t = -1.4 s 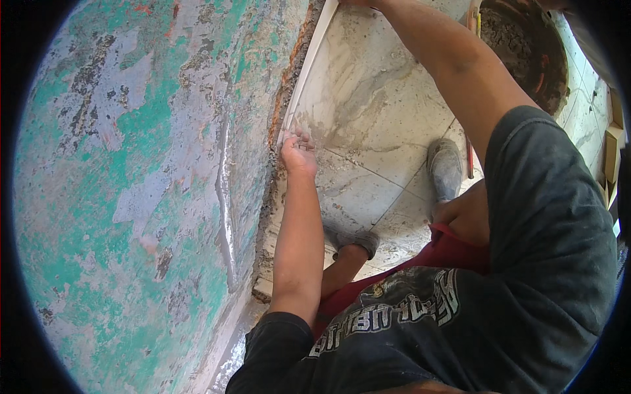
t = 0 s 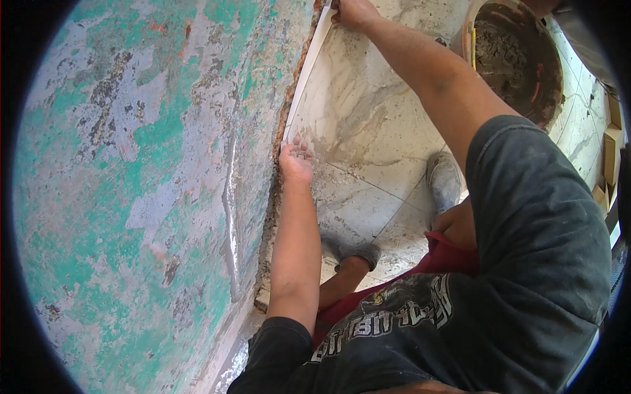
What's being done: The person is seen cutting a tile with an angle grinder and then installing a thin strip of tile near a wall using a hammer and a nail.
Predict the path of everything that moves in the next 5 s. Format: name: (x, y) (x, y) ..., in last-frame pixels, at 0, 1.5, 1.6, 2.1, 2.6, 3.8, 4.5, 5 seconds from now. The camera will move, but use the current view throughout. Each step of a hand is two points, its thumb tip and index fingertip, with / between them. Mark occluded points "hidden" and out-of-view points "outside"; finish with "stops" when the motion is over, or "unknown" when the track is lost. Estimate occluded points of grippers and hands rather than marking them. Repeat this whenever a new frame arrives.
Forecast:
right hand: (333, 8)/(335, 5) (332, 21)/(338, 13) (333, 22)/(339, 14) (331, 23)/(337, 16) (338, 16)/(338, 13) stops

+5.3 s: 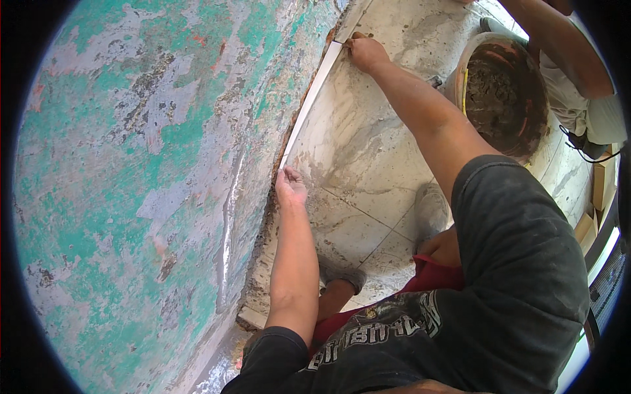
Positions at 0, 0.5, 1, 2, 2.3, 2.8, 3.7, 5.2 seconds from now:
tapered white tile strip: (309, 101) (309, 101) (328, 134) (328, 172) (339, 174) stops
claw hammer with orange and black handle: (435, 82) (435, 82) (435, 82) (435, 82) (435, 82) (435, 82) (444, 121) (388, 148)
large steel nail: hidden hidden hidden (282, 204) (305, 173) (387, 157) (386, 171) (349, 92)
left hand: (277, 169)/(282, 167) (280, 170)/(282, 168) (288, 201)/(287, 199) (294, 204)/(292, 200) (320, 170)/(321, 164) (394, 163)/(396, 156) (380, 177)/(379, 172) (350, 91)/(344, 91)
right hand: (351, 47)/(348, 46) (354, 48)/(352, 43) (359, 41)/(357, 34) (357, 137)/(354, 131) (493, 229)/(484, 228) (452, 195)/(457, 195) (449, 174)/(465, 153) (359, 173)/(365, 172)

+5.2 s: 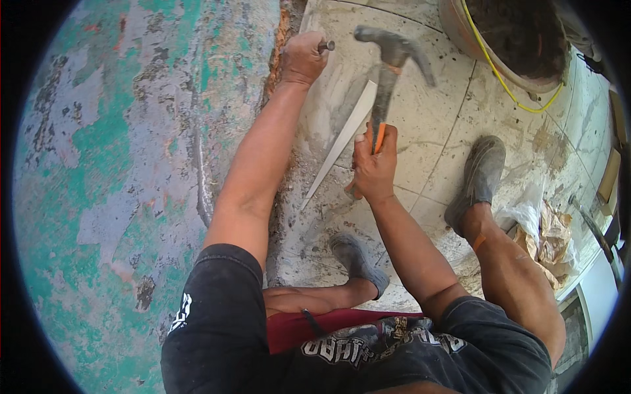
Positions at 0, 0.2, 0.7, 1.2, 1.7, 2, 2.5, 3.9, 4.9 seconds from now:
claw hammer with orange and black handle: (385, 94) (391, 89) (347, 93) (392, 90) (359, 91) (362, 91) (346, 86) (365, 72) (396, 35)
large steel nail: (324, 46) (323, 47) (315, 49) (326, 51) (324, 52) (324, 51) (315, 50) (325, 35) (338, 2)
left hand: (326, 45)/(318, 47) (324, 45)/(319, 45) (322, 47)/(317, 49) (326, 48)/(323, 48) (330, 46)/(323, 47) (327, 45)/(322, 45) (322, 41)/(317, 43) (329, 34)/(323, 33) (337, 3)/outside
right hand: (359, 133)/(367, 131) (360, 130)/(368, 128) (349, 134)/(359, 131) (366, 131)/(373, 130) (355, 131)/(363, 127) (361, 134)/(366, 131) (353, 128)/(357, 121) (360, 118)/(363, 113) (369, 81)/(375, 77)

